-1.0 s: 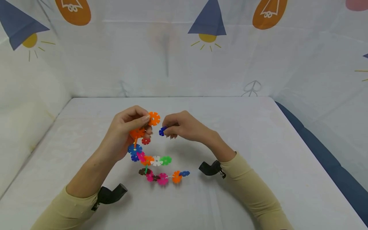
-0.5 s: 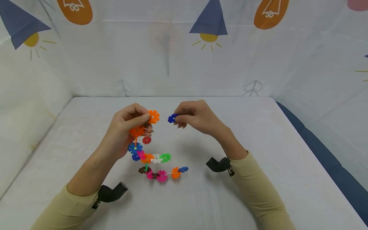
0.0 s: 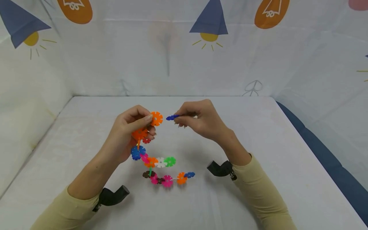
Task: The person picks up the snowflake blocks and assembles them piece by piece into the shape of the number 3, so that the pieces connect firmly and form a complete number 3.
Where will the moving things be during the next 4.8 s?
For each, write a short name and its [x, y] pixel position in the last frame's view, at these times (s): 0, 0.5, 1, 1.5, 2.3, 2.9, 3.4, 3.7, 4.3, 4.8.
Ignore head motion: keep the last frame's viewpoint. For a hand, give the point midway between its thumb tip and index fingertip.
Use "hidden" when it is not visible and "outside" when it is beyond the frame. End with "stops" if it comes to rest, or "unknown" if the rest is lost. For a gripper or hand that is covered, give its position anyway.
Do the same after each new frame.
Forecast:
multicolored snowflake block assembly: [151, 162] [155, 166] [157, 166] [158, 164] [164, 160] [157, 161] [151, 170] [151, 172] [148, 178] [148, 175]
dark blue snowflake block: [172, 118] [169, 120] [165, 124] [163, 124] [164, 119] [163, 125] [162, 130] [163, 132] stops
left hand: [151, 118] [153, 121] [152, 123] [152, 124] [156, 122] [153, 126] [153, 130] [152, 131] stops
right hand: [175, 122] [173, 125] [169, 127] [171, 126] [167, 122] [167, 119] [161, 127] [151, 143] [149, 142] [145, 145]

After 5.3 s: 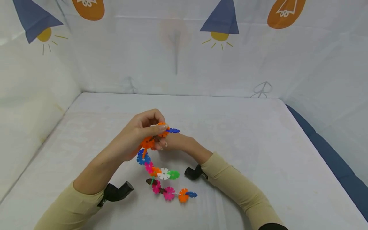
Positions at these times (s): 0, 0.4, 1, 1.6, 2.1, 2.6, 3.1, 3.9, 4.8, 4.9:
multicolored snowflake block assembly: [156, 172] [155, 168] [157, 162] [157, 160] [159, 159] [160, 157] [161, 157] [161, 158] [159, 153] [157, 154]
dark blue snowflake block: [173, 130] [170, 126] [165, 118] [163, 114] [163, 114] [163, 113] [163, 114] [163, 115] [161, 114] [159, 116]
red snowflake block: hidden [155, 145] [167, 123] [176, 112] [176, 110] [174, 109] [174, 109] [171, 110] [169, 110] [167, 111]
left hand: [164, 130] [162, 125] [157, 116] [154, 112] stops
right hand: [157, 144] [157, 141] [167, 123] [177, 111] [178, 110] [176, 109] [175, 110] [173, 111] [170, 110] [168, 111]

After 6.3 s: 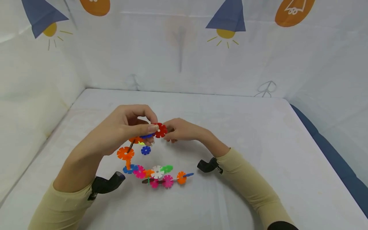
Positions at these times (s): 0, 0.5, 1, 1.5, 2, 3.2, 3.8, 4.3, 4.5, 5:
multicolored snowflake block assembly: [148, 173] [151, 173] [151, 169] [151, 164] [149, 163] [152, 158] [155, 160] [160, 160] stops
dark blue snowflake block: [148, 135] [151, 135] [152, 131] [151, 127] [150, 123] [148, 118] [148, 120] [150, 122] [147, 122] [145, 122]
red snowflake block: [160, 130] [164, 130] [163, 126] [161, 121] [159, 118] [157, 112] [157, 114] [158, 114] [155, 114] [153, 114]
dark blue snowflake block: [146, 150] [146, 150] [155, 152] [156, 153] [159, 137] [167, 114] [166, 117] [166, 116] [163, 114] [165, 112]
left hand: [155, 128] [158, 129] [158, 125] [157, 120] [156, 116] [152, 111] stops
right hand: [163, 139] [145, 156] [153, 155] [156, 153] [161, 138] [169, 117] [168, 119] [170, 117] [167, 116] [161, 115]

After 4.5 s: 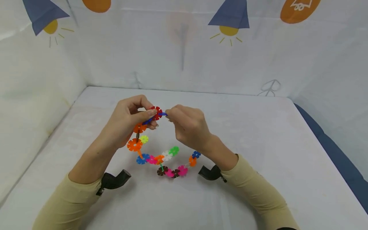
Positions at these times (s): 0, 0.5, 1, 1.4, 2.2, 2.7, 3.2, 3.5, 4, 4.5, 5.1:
multicolored snowflake block assembly: [159, 160] [162, 159] [156, 157] [152, 156] [148, 161] [148, 161] [153, 160] [152, 160] [155, 159] [155, 159] [157, 156]
dark blue snowflake block: [148, 121] [146, 121] [137, 121] [132, 123] [126, 127] [126, 128] [129, 127] [129, 126] [132, 125] [133, 125] [136, 121]
red snowflake block: [156, 113] [153, 113] [144, 114] [139, 116] [133, 121] [132, 122] [135, 122] [134, 121] [138, 120] [139, 119] [143, 117]
dark blue snowflake block: [163, 114] [164, 112] [154, 114] [148, 117] [142, 121] [140, 121] [143, 121] [143, 120] [145, 119] [147, 118] [149, 114]
yellow snowflake block: [144, 139] [144, 139] [144, 139] [144, 139] [144, 139] [144, 141] [151, 140] [154, 130] [156, 118] [155, 117] [158, 113]
left hand: [154, 113] [154, 111] [145, 112] [140, 116] [132, 122] [131, 123] [133, 122] [134, 122] [136, 120] [139, 118] [143, 113]
right hand: [168, 116] [162, 114] [158, 120] [151, 133] [142, 139] [147, 142] [151, 141] [153, 132] [156, 117] [155, 117] [157, 113]

